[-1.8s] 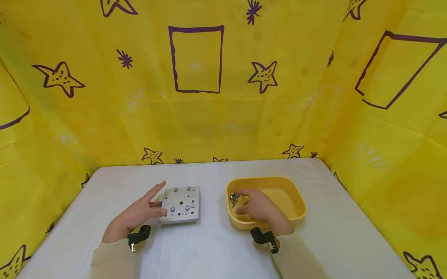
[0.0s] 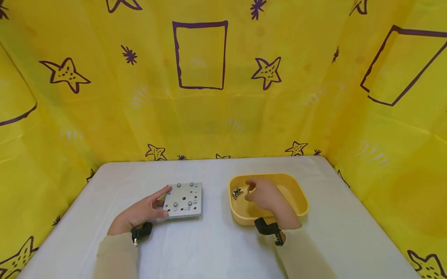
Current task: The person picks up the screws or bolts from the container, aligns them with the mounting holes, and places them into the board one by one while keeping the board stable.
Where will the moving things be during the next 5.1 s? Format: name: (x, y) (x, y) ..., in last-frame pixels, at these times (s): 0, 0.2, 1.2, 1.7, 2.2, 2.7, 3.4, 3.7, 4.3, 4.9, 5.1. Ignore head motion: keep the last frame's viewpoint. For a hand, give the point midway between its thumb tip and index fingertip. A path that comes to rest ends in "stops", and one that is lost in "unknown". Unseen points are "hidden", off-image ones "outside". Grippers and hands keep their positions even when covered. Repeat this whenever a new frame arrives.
small silver screw: (248, 190) (253, 187) (201, 183) (197, 186) stops
small silver screw: hidden hidden hidden hidden hidden hidden hidden hidden hidden (255, 178) (257, 163)
right hand: (243, 194) (250, 187) (197, 178) (192, 182) (208, 169) (242, 170) (236, 197) (238, 195) (237, 198) (250, 180) (252, 163)

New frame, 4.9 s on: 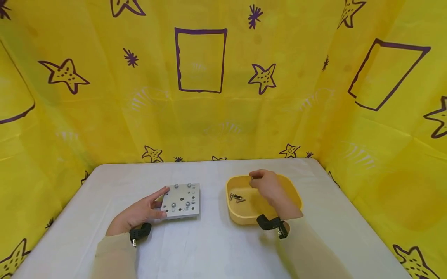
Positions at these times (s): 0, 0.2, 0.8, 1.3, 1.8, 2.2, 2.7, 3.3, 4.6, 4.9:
small silver screw: (251, 178) (253, 163) (221, 160) (194, 185) (189, 190) stops
right hand: (247, 180) (249, 164) (218, 160) (190, 180) (184, 188) (184, 190) (188, 191) (216, 167) (235, 205) (235, 207)

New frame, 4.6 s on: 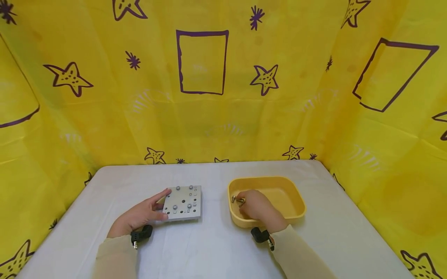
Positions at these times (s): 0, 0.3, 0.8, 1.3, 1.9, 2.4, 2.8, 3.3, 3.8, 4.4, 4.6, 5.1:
small silver screw: hidden hidden (240, 200) (258, 186) (231, 171) (201, 190) (197, 194) (195, 195) (195, 199) stops
right hand: (236, 208) (237, 209) (240, 208) (251, 190) (224, 166) (196, 185) (192, 191) (190, 195) (212, 175) (237, 201) (238, 206) (242, 205)

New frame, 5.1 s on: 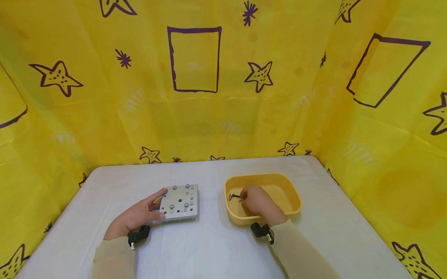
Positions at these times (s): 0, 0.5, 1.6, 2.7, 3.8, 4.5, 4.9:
small silver screw: hidden (241, 198) (246, 174) (193, 195) (189, 204) (186, 208) (185, 208)
right hand: (238, 203) (239, 204) (241, 175) (188, 195) (186, 207) (185, 211) (184, 211)

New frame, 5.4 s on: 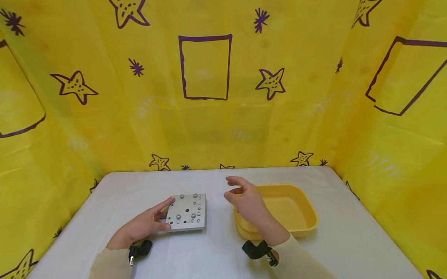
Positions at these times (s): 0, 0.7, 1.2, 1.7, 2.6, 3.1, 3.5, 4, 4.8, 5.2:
black screw: (245, 207) (245, 207) (244, 207) (244, 209) (250, 208) (260, 187) (246, 173) (207, 191) (188, 215) (186, 218)
right hand: (222, 188) (240, 203) (241, 212) (241, 217) (248, 213) (251, 189) (236, 176) (199, 194) (182, 213) (180, 217)

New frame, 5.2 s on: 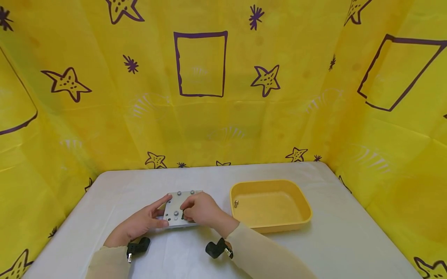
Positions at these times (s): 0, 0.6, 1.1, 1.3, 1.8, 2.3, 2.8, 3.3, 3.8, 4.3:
small silver screw: (236, 204) (236, 204) (236, 204) (236, 204) (236, 204) (236, 204) (236, 204) (240, 205) (247, 199) (248, 175)
right hand: (178, 214) (178, 216) (183, 201) (217, 172) (239, 187) (235, 208) (235, 214) (238, 212) (240, 203) (239, 176)

